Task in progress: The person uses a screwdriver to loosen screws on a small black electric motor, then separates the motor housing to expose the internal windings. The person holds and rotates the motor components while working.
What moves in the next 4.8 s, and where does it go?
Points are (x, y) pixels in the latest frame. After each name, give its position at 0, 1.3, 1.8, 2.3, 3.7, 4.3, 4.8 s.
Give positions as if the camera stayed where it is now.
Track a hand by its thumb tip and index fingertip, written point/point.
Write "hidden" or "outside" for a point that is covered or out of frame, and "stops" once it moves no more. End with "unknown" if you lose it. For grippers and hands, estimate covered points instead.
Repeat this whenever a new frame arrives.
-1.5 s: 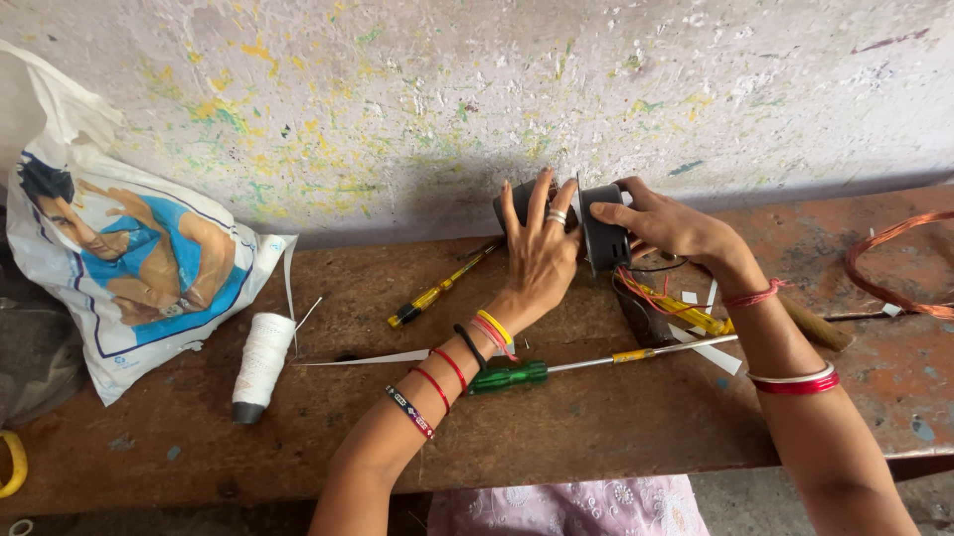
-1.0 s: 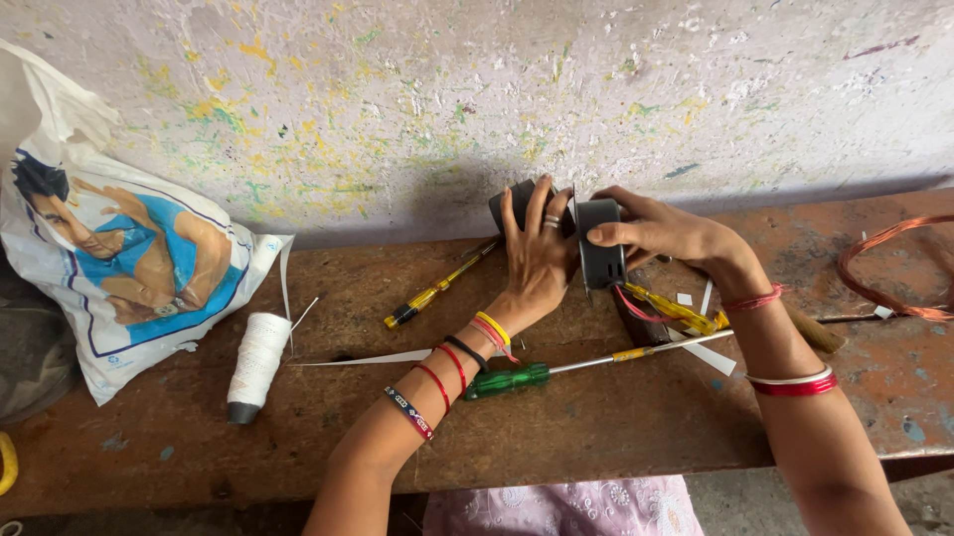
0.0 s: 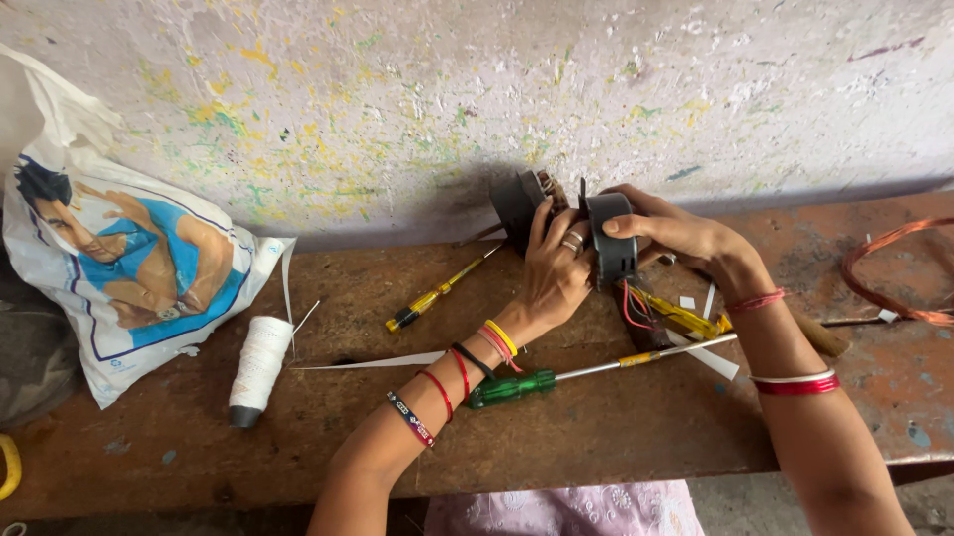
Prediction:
black motor body with copper windings: (526, 207) (532, 211) (532, 211) (532, 211) (532, 211) (542, 233) (549, 247)
black motor end cover: (611, 237) (611, 230) (627, 236) (670, 251) (696, 213) (725, 224) (741, 227)
left hand: (600, 260)/(601, 242) (595, 263)/(608, 250) (601, 261)/(611, 252) (614, 269)/(613, 265) (623, 295)/(616, 287) (594, 232)/(588, 225) (575, 232)/(515, 184)
right hand: (608, 229)/(594, 207) (614, 226)/(599, 194) (641, 243)/(602, 204) (718, 270)/(646, 215) (698, 206)/(693, 172) (697, 232)/(737, 181) (591, 263)/(601, 185)

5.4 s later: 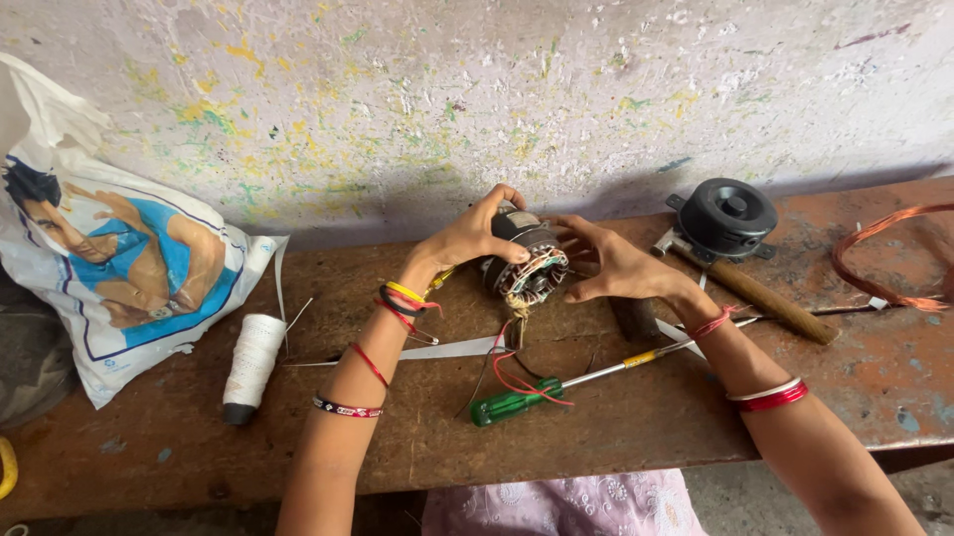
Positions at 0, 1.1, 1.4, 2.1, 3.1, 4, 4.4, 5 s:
black motor body with copper windings: (523, 256) (547, 257) (546, 254) (540, 252) (541, 252) (543, 255) (560, 235) (561, 229)
yellow tester screwdriver: (663, 305) (663, 305) (663, 305) (663, 305) (687, 298) (726, 300) stops
left hand: (521, 260)/(525, 211) (537, 302)/(529, 209) (541, 292)/(539, 197) (512, 276)/(506, 220) (538, 274)/(539, 214) (520, 292)/(541, 212) (550, 225)/(534, 197) (552, 213)/(535, 192)
right hand: (566, 301)/(550, 218) (552, 310)/(548, 206) (574, 294)/(558, 204) (579, 266)/(572, 221) (632, 299)/(624, 291) (558, 311)/(564, 207) (587, 248)/(585, 195) (595, 220)/(598, 186)

